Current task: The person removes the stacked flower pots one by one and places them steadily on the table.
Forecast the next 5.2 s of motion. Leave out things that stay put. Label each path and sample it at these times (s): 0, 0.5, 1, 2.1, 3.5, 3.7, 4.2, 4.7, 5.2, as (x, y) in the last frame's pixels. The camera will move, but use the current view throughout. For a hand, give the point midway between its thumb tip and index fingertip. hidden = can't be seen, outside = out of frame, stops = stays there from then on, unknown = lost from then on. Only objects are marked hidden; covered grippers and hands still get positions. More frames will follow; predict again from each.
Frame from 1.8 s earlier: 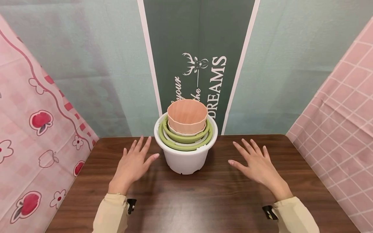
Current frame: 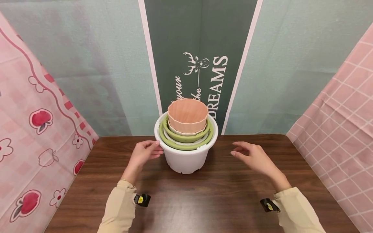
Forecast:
right hand: (237, 151) (236, 145) (232, 139) (222, 122) (211, 119) (210, 118) stops

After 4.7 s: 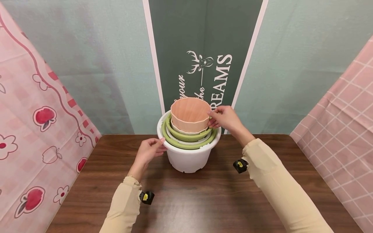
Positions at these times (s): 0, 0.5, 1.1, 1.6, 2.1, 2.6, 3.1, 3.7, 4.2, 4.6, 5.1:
peach plastic flower pot: (191, 115) (190, 115) (191, 116) (191, 116) (191, 115) (191, 113) (191, 111) (192, 109) (194, 107) (197, 105) (205, 103)
right hand: (212, 116) (212, 116) (212, 116) (213, 116) (214, 116) (214, 113) (215, 110) (217, 105) (220, 102) (224, 100) (233, 98)

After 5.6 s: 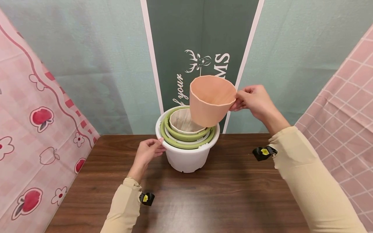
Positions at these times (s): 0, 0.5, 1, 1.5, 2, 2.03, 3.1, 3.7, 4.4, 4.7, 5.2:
peach plastic flower pot: (212, 100) (222, 100) (230, 100) (236, 102) (239, 105) (239, 105) (237, 124) (231, 134) (228, 137) (228, 137) (226, 135)
right hand: (238, 96) (247, 96) (257, 96) (262, 98) (265, 102) (265, 103) (260, 125) (251, 136) (247, 140) stops

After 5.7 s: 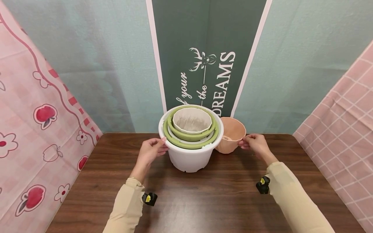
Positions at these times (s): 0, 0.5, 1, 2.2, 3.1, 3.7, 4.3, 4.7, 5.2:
right hand: (249, 139) (249, 137) (251, 136) (243, 126) (235, 121) (230, 118) (224, 118) (220, 118) (218, 119)

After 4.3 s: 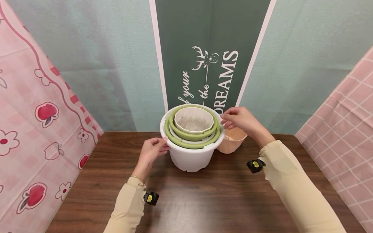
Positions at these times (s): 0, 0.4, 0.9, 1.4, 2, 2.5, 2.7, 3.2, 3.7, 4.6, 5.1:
right hand: (227, 118) (223, 118) (220, 119) stops

